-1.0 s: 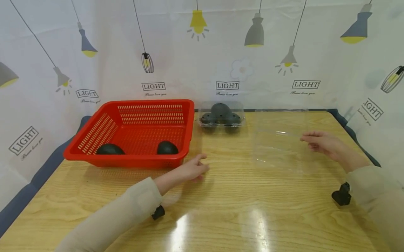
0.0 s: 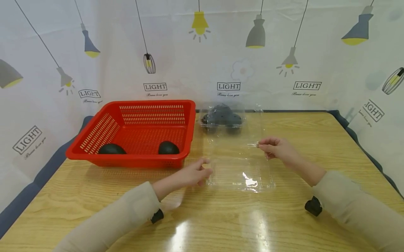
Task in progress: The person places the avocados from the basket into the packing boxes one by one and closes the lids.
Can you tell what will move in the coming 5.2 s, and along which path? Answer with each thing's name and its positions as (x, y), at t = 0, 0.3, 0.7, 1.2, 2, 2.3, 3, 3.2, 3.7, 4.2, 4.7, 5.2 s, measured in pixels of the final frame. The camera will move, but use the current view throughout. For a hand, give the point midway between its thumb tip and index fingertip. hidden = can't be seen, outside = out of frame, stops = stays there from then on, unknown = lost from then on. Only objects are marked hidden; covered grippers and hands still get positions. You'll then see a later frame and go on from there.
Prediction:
clear plastic clamshell box: (238, 148) (230, 150) (225, 150) (227, 151) (223, 149) stops
dark green avocado: (169, 148) (169, 148) (169, 148) (169, 148) (169, 148) (169, 148) (169, 148) (169, 148) (166, 149) (172, 142) (173, 126) (191, 122)
left hand: (211, 164) (207, 165) (200, 166) (200, 166) (184, 130) (175, 135) (172, 143) (177, 145) (170, 144) (176, 140) (180, 129) (194, 125)
right hand: (257, 145) (249, 146) (249, 146) (251, 158) (250, 157) (249, 157) stops

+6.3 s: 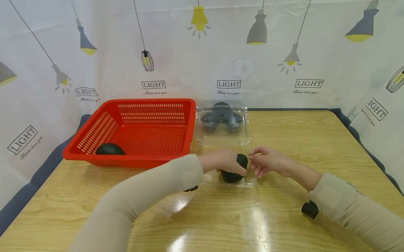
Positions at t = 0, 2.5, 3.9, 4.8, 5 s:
dark green avocado: (110, 150) (111, 151) (152, 146) (154, 145) (156, 140)
left hand: (239, 167) (121, 133) (156, 136) (160, 135) (163, 134)

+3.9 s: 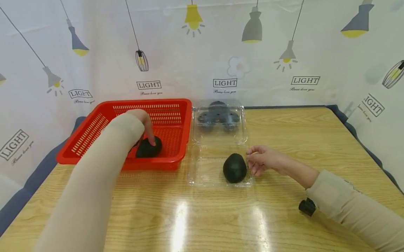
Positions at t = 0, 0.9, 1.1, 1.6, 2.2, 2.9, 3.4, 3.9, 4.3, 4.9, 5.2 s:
clear plastic clamshell box: (219, 150) (219, 150) (219, 150) (219, 150) (219, 150) (219, 150) (219, 150) (231, 150) (245, 151) (247, 151) (248, 150)
dark green avocado: (235, 168) (235, 168) (235, 168) (235, 168) (235, 168) (235, 168) (235, 168) (245, 169) (260, 173) stops
dark green avocado: (149, 148) (151, 146) (152, 141) (163, 121) (205, 132) (218, 159) (217, 164) (222, 165) (236, 167) stops
left hand: (153, 137) (157, 136) (160, 135) (171, 118) (209, 129) (216, 154) (217, 162) (218, 157) (221, 159) (223, 162) (223, 162)
right hand: (245, 156) (245, 156) (245, 156) (245, 156) (245, 156) (245, 156) (245, 156) (255, 157) (269, 159) (268, 139) (271, 126)

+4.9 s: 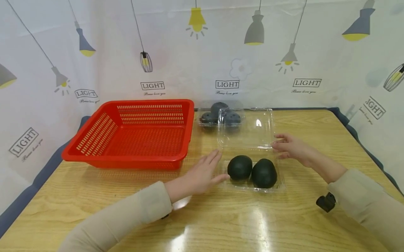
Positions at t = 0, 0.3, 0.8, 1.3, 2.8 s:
clear plastic clamshell box: (248, 151) (249, 150) (252, 160) (250, 167) hidden
left hand: (225, 162) (225, 162) (214, 156) (214, 166) unknown
right hand: (270, 140) (272, 127) (285, 140) (283, 166) unknown

